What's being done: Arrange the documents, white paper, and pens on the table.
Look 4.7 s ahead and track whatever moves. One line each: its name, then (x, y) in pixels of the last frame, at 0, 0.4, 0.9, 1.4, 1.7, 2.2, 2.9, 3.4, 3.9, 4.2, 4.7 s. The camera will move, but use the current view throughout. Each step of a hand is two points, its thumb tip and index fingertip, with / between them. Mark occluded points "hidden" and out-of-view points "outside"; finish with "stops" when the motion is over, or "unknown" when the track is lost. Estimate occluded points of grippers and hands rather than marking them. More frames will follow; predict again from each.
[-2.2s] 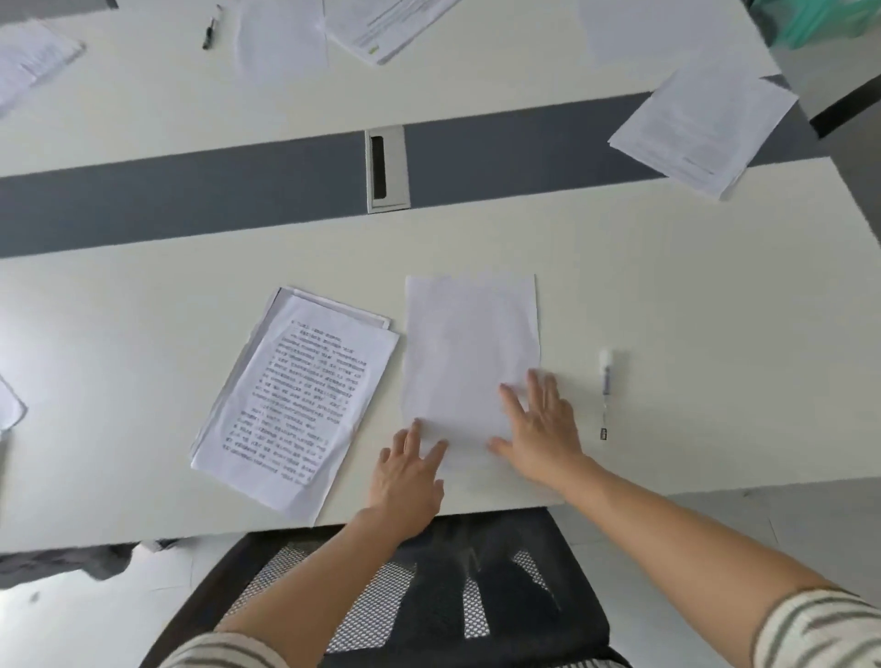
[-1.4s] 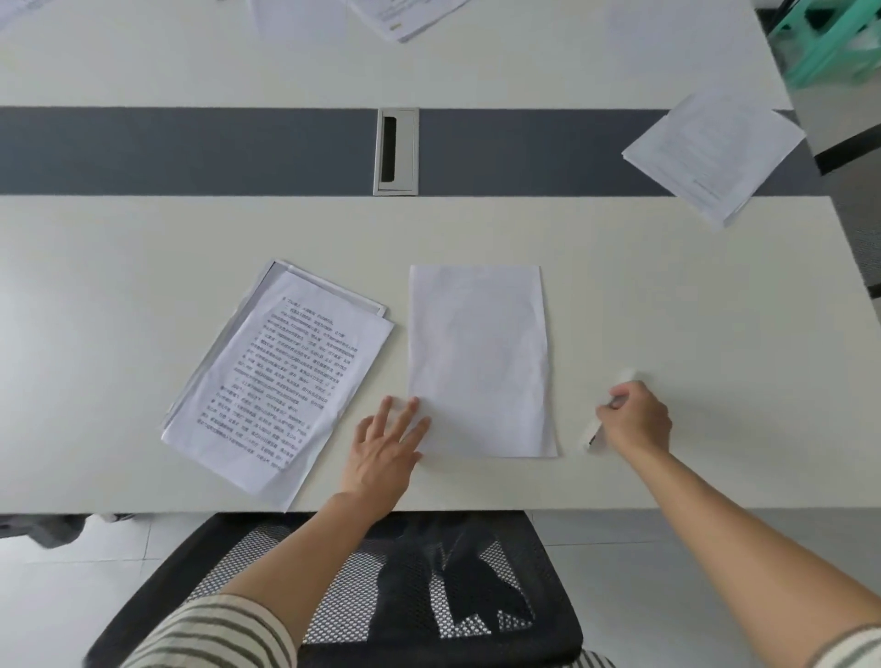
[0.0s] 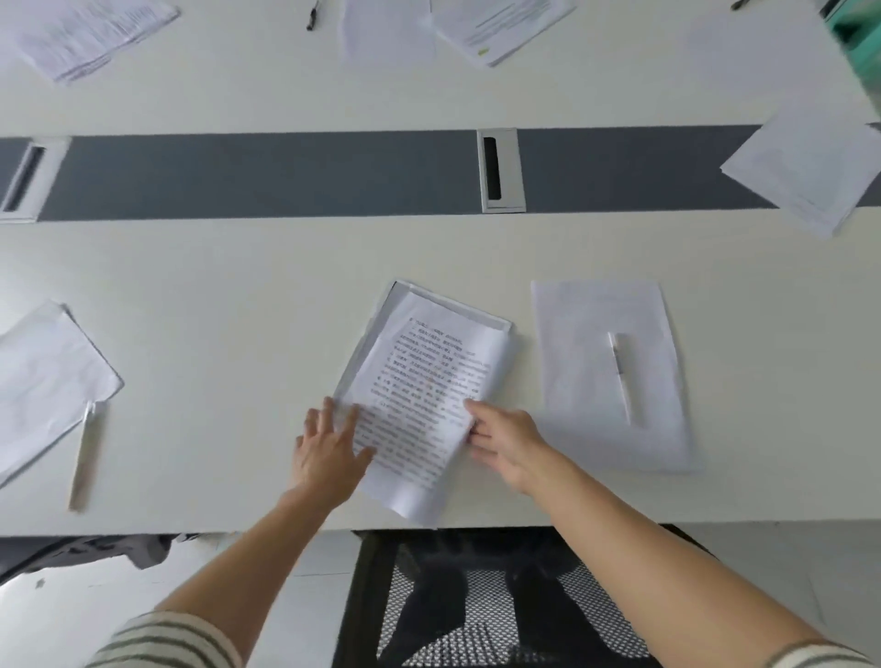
document stack with large printed text: (424, 397) (404, 369) (424, 358) (458, 378) (466, 385) (455, 383) (452, 386) (456, 373) stops
left hand: (372, 444)/(353, 400) (354, 417)/(313, 366) (364, 368)/(363, 346) (393, 409)/(373, 371) (432, 452)/(429, 393) (443, 477)/(419, 404) (463, 477)/(464, 417) (476, 463)/(472, 406) (478, 451)/(466, 404) (445, 540)/(439, 512) outside/(396, 631)
right hand: (461, 407)/(461, 416) (435, 375)/(431, 367) (462, 373)/(459, 356) (484, 380)/(488, 377) (589, 404)/(601, 366) (505, 483)/(500, 425) (584, 439)/(599, 377) (582, 447)/(595, 386) (592, 437)/(597, 403) (615, 432)/(620, 422) (610, 462)/(623, 443)

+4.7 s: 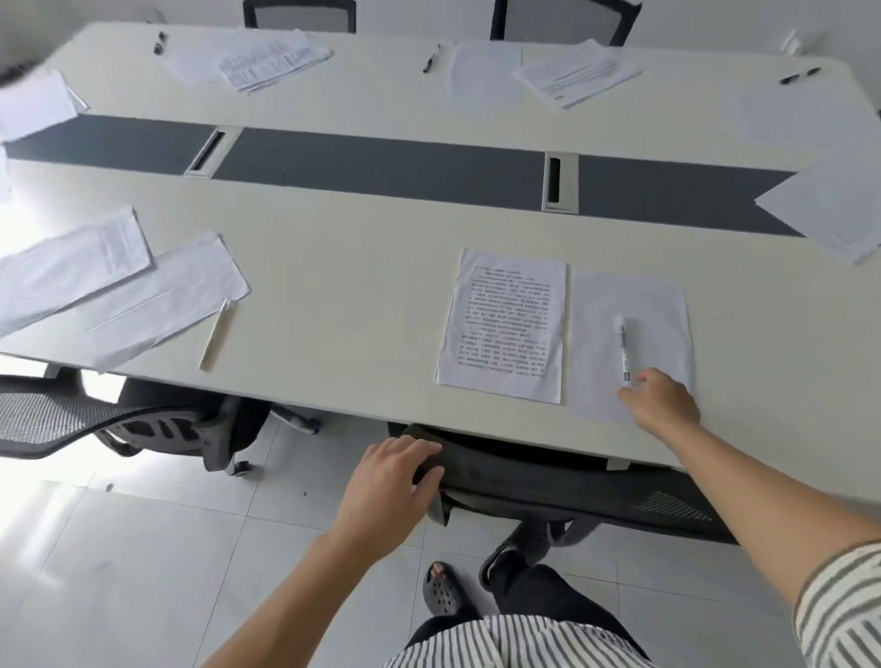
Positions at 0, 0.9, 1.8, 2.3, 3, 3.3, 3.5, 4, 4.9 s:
document stack with one short paragraph: (69, 269) (69, 269) (69, 269) (69, 269) (80, 268) (73, 283) (77, 284) outside (56, 278)
left hand: (440, 461)/(443, 437) outside outside outside (1, 299)/(17, 274) outside (12, 278)/(7, 275) outside outside
right hand: (623, 391)/(637, 384) (242, 573)/(235, 570) outside (23, 319)/(33, 318) (72, 333)/(98, 311) (60, 304)/(86, 289) (34, 281)/(88, 276) outside (24, 275)/(41, 275)

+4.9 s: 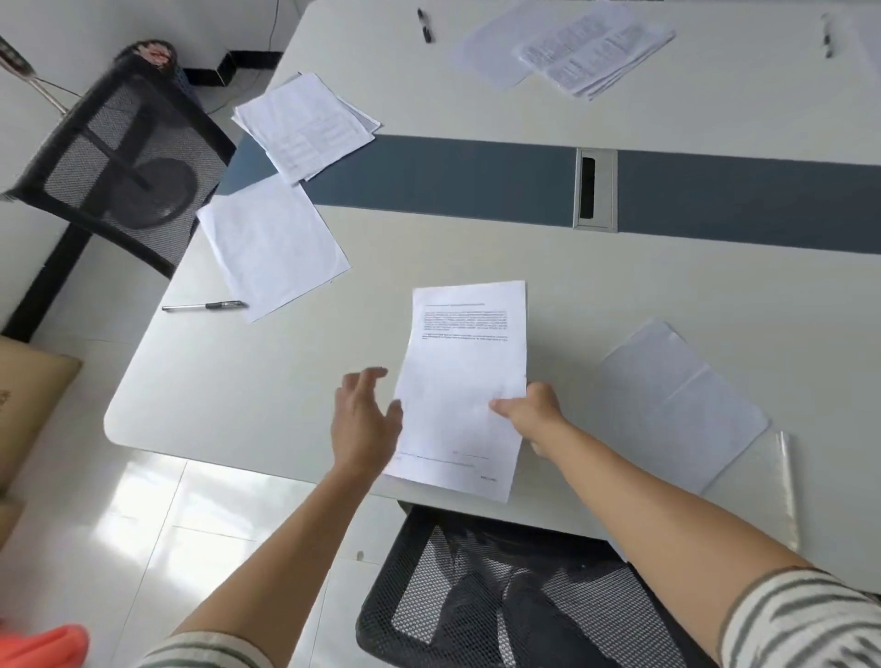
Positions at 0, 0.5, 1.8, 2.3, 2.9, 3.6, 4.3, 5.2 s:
white sheet with a center crease: (668, 409) (650, 431) (622, 409) stops
white and cream pen: (789, 490) (789, 490) (759, 478) (610, 414) stops
left hand: (395, 400)/(382, 368) (443, 468)/(436, 425) (557, 506)/(571, 470) (562, 527)/(577, 488) (491, 475)/(484, 423) (482, 495)/(488, 487) outside outside
right hand: (488, 406)/(493, 399) (582, 467)/(616, 429) (757, 486)/(762, 480) (606, 424)/(618, 421) (594, 470)/(629, 420) (619, 518)/(616, 503) outside outside

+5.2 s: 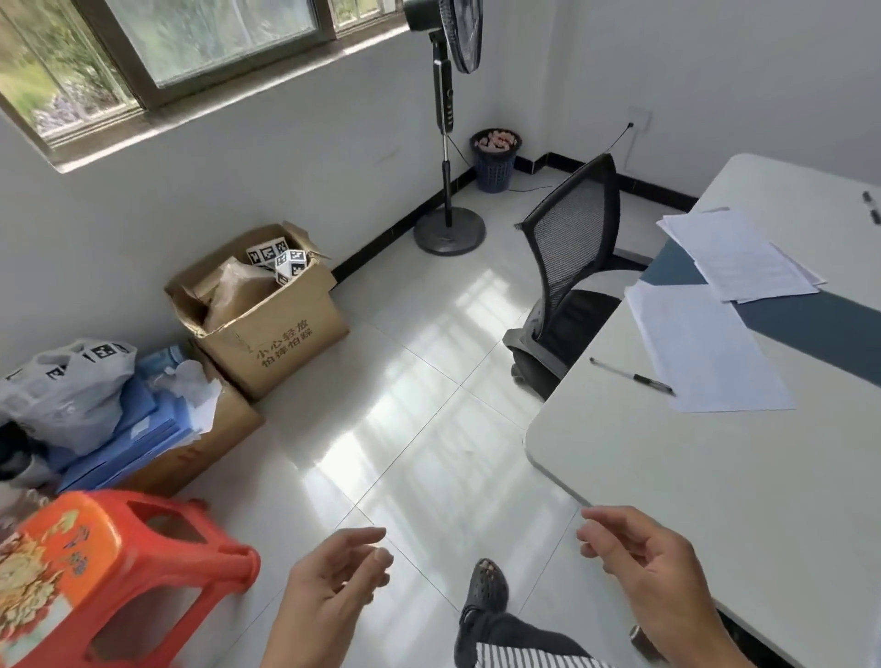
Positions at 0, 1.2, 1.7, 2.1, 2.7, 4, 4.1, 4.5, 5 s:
document stack with faint tables: (741, 255) (741, 255) (741, 255) (741, 255) (725, 254) (787, 202) (789, 203) (776, 227) (747, 250)
left hand: (393, 564)/(389, 541) (440, 157)/(446, 155) (538, 115)/(542, 113) (627, 101)/(633, 101) (665, 101)/(672, 101) (787, 157)/(809, 158) (788, 160)/(807, 159) (772, 181)/(781, 184) (714, 213)/(730, 223)
right hand: (584, 534)/(580, 525) (520, 203)/(521, 196) (601, 148)/(605, 145) (626, 158)/(629, 156) (685, 212)/(670, 229) (772, 178)/(790, 170) (775, 178)/(793, 170) (757, 208)/(760, 210) (737, 264)/(729, 274)

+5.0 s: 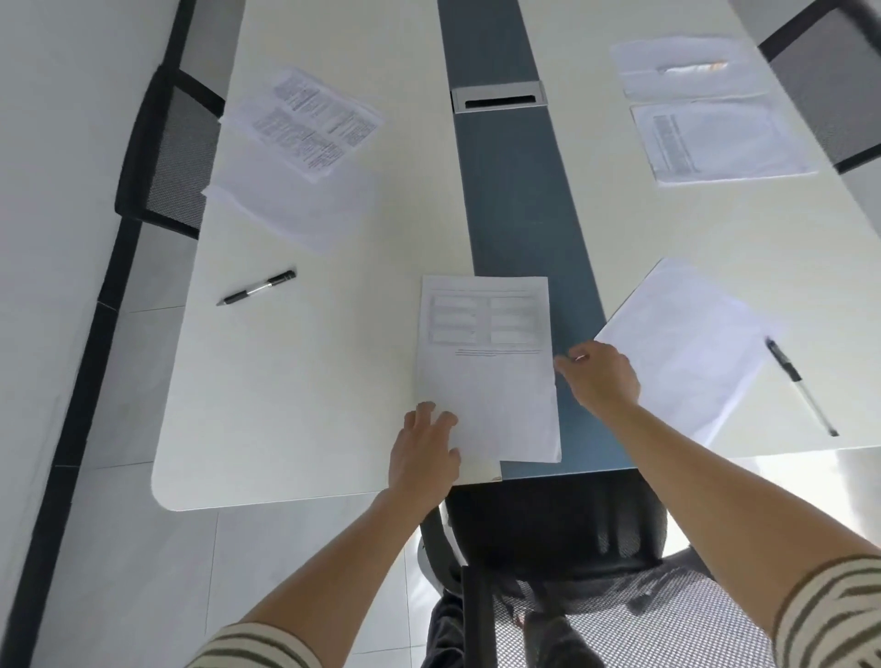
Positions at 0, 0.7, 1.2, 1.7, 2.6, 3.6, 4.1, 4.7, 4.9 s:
blank white sheet: (680, 347) (617, 360) (617, 357) (630, 358) stops
clear pen with black cap: (801, 386) (801, 386) (801, 386) (800, 376) (625, 348) (630, 355) stops
left hand: (454, 440)/(454, 410) (484, 443)/(472, 399) (484, 446)/(471, 401) (505, 422)/(482, 390) (500, 427)/(473, 402) (447, 552)/(459, 555) outside outside outside
right hand: (563, 360)/(569, 364) (612, 419)/(624, 366) (620, 418)/(631, 364) (791, 405)/(815, 384) (625, 385)/(649, 359) (597, 551)/(593, 548) outside outside outside

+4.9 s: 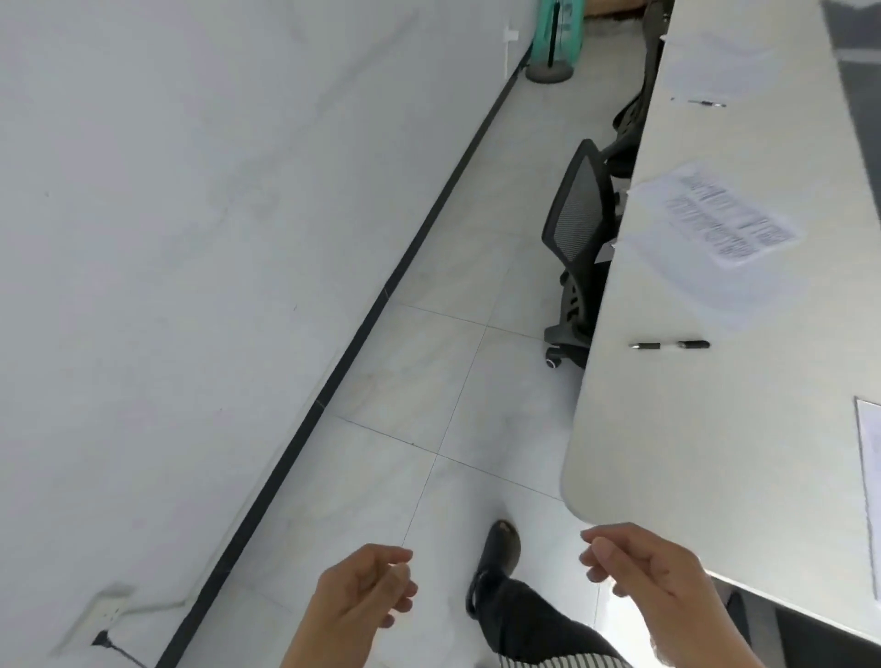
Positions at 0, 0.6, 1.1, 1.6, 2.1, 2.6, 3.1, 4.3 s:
document stack with dense two-column text: (719, 215) (719, 215) (719, 215) (719, 215) (719, 215) (700, 215) (716, 205) (741, 175)
left hand: (404, 572)/(413, 572) (397, 261)/(405, 260) (445, 139)/(451, 140) (542, 81)/(547, 95) (637, 83)/(637, 91) (704, 171)/(716, 169) (707, 165)/(710, 167) (735, 106)/(749, 102)
right hand: (584, 547)/(579, 550) (519, 252)/(513, 249) (524, 160)/(522, 168) (604, 126)/(599, 129) (650, 129)/(642, 138) (637, 132)/(642, 132) (661, 171)/(657, 175) (734, 164)/(737, 166)

